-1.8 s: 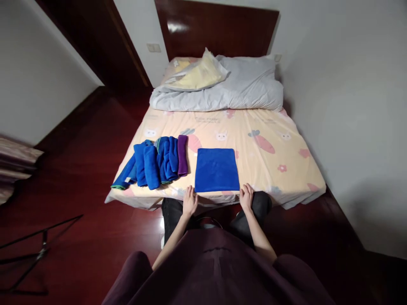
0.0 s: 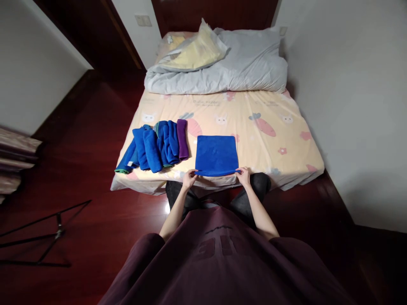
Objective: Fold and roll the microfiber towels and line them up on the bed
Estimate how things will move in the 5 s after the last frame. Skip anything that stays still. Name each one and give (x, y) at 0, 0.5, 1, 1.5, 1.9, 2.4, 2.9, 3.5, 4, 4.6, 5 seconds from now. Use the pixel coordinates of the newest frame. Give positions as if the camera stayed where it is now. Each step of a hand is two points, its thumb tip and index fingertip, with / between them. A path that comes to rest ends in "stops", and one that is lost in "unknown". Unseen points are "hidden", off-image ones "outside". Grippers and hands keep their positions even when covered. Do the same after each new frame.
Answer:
left hand: (198, 174)/(198, 171) (198, 167)/(196, 166) (197, 167)/(196, 167) (196, 167)/(196, 169) (196, 167)/(195, 169) (195, 166)/(195, 169) (196, 167)/(195, 170) (204, 174)/(206, 167) (199, 175)/(203, 165) (196, 174)/(202, 171) (200, 167)/(199, 166)
right hand: (236, 172)/(236, 171) (235, 166)/(236, 166) (236, 166)/(236, 168) (236, 166)/(237, 169) (236, 166)/(236, 169) (237, 165)/(237, 166) (236, 165)/(237, 166) (231, 170)/(229, 163) (232, 171)/(228, 164) (236, 171)/(231, 167) (231, 164)/(234, 164)

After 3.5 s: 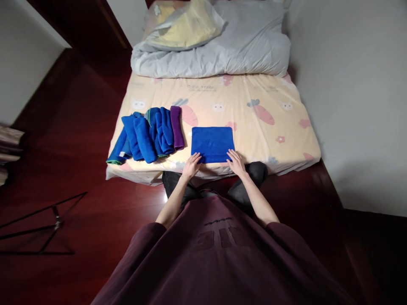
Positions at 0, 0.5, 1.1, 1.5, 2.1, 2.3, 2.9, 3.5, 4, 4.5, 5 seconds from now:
left hand: (201, 164)/(203, 157) (196, 165)/(200, 155) (192, 164)/(199, 161) (197, 157)/(196, 156) (193, 155)/(193, 157) (193, 156)/(193, 158) (194, 157)/(192, 159) (194, 158)/(192, 156) (194, 162)/(197, 156) (195, 164)/(195, 156) (193, 160)/(194, 157)
right hand: (228, 160)/(226, 152) (230, 161)/(226, 154) (233, 160)/(229, 156) (229, 153)/(231, 153) (231, 154)/(236, 159) (231, 153)/(237, 159) (233, 155)/(236, 160) (234, 158)/(236, 154) (236, 161)/(229, 156) (236, 162)/(232, 154) (237, 159)/(233, 154)

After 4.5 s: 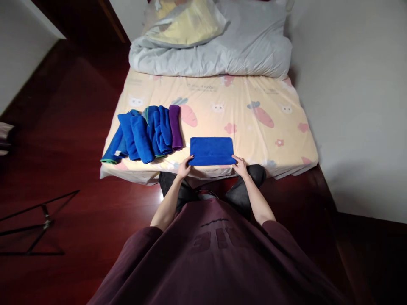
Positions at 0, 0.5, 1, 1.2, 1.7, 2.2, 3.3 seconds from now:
left hand: (193, 165)/(193, 157) (191, 161)/(193, 157) stops
right hand: (234, 164)/(231, 156) (235, 161)/(232, 156) (233, 157)/(234, 159) stops

